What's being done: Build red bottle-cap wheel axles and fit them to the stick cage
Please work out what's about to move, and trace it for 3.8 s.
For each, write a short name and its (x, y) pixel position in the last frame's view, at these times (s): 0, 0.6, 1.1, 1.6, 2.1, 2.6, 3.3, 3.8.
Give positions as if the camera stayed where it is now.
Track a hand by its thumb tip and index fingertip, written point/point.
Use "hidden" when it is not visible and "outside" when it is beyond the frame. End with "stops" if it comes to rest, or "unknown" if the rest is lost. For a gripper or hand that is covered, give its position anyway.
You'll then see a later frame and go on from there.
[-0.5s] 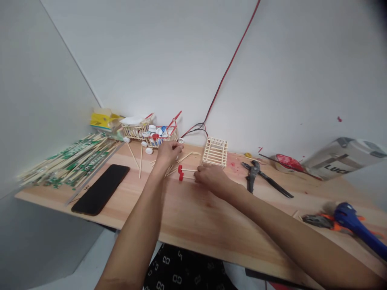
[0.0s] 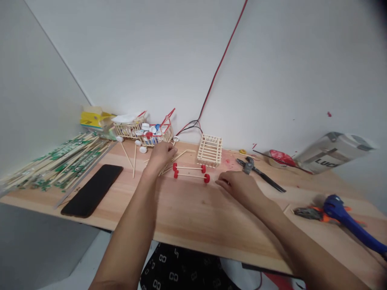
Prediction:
stick axle with red bottle-cap wheels: (191, 176) (191, 174) (191, 174) (191, 174) (193, 174) (194, 175) (183, 183) (172, 177)
stick axle with red bottle-cap wheels: (189, 168) (189, 168) (189, 168) (189, 168) (193, 167) (194, 168) (180, 175) (171, 170)
left hand: (176, 150)/(174, 156) (178, 159)/(176, 165) (176, 152)/(174, 159) (178, 150)/(179, 151) (190, 162)/(189, 163) (189, 174)/(190, 174) (182, 184)/(178, 188) (172, 178)/(167, 183)
right hand: (220, 179)/(223, 185) (213, 179)/(212, 181) (217, 177)/(221, 184) (231, 169)/(234, 178) stops

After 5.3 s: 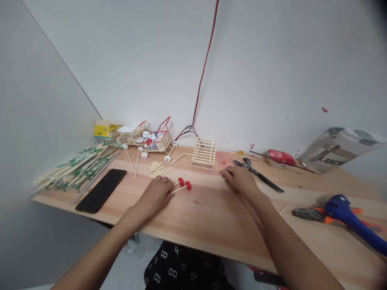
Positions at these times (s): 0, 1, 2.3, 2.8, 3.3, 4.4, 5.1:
stick axle with red bottle-cap wheels: (176, 191) (235, 163) (227, 157) stops
stick axle with red bottle-cap wheels: (174, 184) (227, 157) (219, 160) stops
wooden stick cage: (204, 153) (204, 153) (205, 153) (203, 168) stops
left hand: (173, 193)/(170, 196) (231, 165)/(230, 163) (196, 160)/(198, 155) (190, 179)/(194, 172) (178, 159)/(179, 160) (202, 168)/(199, 171) (202, 166)/(201, 173)
right hand: (223, 171)/(226, 179) (255, 150)/(248, 155) (219, 163)/(215, 156) (219, 176)/(212, 175) (227, 168)/(221, 176) (228, 162)/(223, 165) (221, 163)/(216, 165)

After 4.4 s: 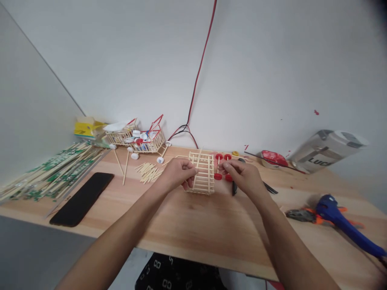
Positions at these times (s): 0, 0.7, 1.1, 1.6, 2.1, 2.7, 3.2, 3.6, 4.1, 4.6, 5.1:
stick axle with red bottle-cap wheels: (218, 167) (218, 167) (218, 167) (218, 167) (218, 167) (218, 167) (218, 167) (218, 167) (213, 168) (215, 167) (191, 168)
short wooden stick: (201, 172) (203, 169) (203, 168) (203, 169) (204, 184) (204, 190) (202, 191) (200, 189) (192, 190) stops
left hand: (198, 172)/(195, 175) (198, 170)/(196, 177) (197, 170)/(195, 176) (200, 172)/(200, 180) (205, 179)/(196, 191) (202, 171)/(202, 164) (203, 166)/(203, 166) (202, 164)/(200, 165) (196, 166)/(194, 167) (196, 168)/(195, 169) (197, 168)/(197, 167)
right hand: (225, 165)/(219, 168) (217, 166)/(212, 169) (214, 167)/(209, 166) (209, 170)/(205, 169) (206, 175)/(206, 181) (205, 174)/(208, 183) (202, 177)/(205, 186) (235, 159)/(234, 164) (218, 161)/(221, 166) (221, 165)/(223, 166) (207, 162)/(208, 167)

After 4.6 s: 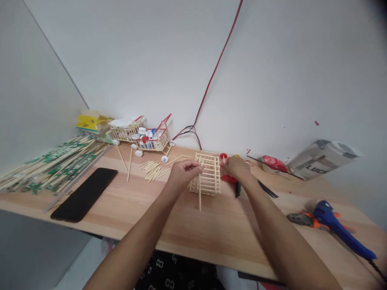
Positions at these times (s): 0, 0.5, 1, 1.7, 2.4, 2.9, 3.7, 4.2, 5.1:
stick axle with red bottle-cap wheels: (225, 168) (222, 165) (211, 165) (214, 167) (216, 169) (219, 170) stops
short wooden stick: (200, 191) (201, 191) (200, 193) (202, 194) (202, 197) (202, 197) (199, 198) stops
left hand: (206, 167)/(204, 169) (208, 168)/(206, 167) (207, 167)/(205, 166) (207, 166)/(206, 167) (209, 168)/(206, 173) (210, 170)/(206, 174) (212, 170)/(205, 176) stops
right hand: (225, 166)/(227, 168) (218, 163)/(218, 167) (211, 164)/(209, 164) (212, 164)/(206, 162) (214, 168)/(209, 167) (215, 169)/(210, 169) (215, 170)/(212, 172) stops

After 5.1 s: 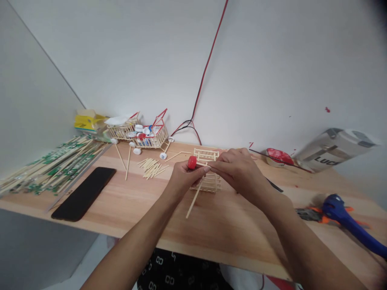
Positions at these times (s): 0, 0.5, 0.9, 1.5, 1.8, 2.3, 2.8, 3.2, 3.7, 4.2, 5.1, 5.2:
stick axle with red bottle-cap wheels: (211, 167) (212, 167) (212, 166) (228, 159) (229, 161) (223, 161) (217, 154) (205, 149) (204, 147) (203, 147) (217, 156) (221, 160)
short wooden stick: (195, 197) (195, 195) (199, 198) (201, 182) (204, 172) stops
left hand: (211, 168)/(204, 173) (211, 168)/(206, 171) (212, 167)/(205, 171) (204, 158)/(201, 161) (208, 153)/(206, 155) (206, 155)/(205, 155) (206, 154)/(204, 156) (205, 154)/(204, 157) (205, 158)/(204, 155) (204, 164)/(202, 156) (203, 165)/(200, 160) (204, 165)/(201, 161)
right hand: (213, 168)/(210, 170) (213, 168)/(208, 167) (212, 167)/(209, 167) (230, 160)/(231, 166) (229, 162)/(231, 169) (223, 162)/(221, 163) (217, 156)/(217, 157) (206, 150)/(203, 150) (206, 148)/(205, 150) (204, 148)/(204, 150) (219, 157)/(217, 159) (223, 161)/(221, 162)

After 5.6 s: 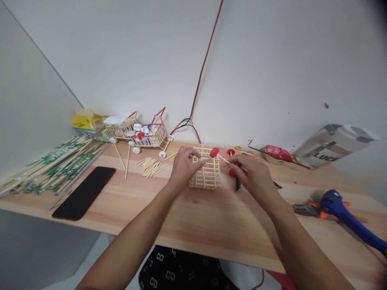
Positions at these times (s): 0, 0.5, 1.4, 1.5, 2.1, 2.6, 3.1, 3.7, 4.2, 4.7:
stick axle with red bottle-cap wheels: (228, 163) (232, 167) (225, 172) (227, 172) (216, 182) (206, 185) (206, 184) (206, 185) (206, 185) (233, 195)
short wooden stick: (203, 169) (203, 169) (203, 169) (202, 169) (202, 167) (202, 167) (201, 168) (201, 168) (202, 167) (206, 155)
right hand: (231, 164)/(228, 165) (235, 169)/(233, 171) (227, 173)/(225, 173) (229, 171)/(227, 170) (221, 183)/(219, 184) (211, 183)/(211, 186) (210, 182)/(209, 186) (210, 182)/(210, 188) (212, 181)/(211, 187) (237, 196)/(233, 196)

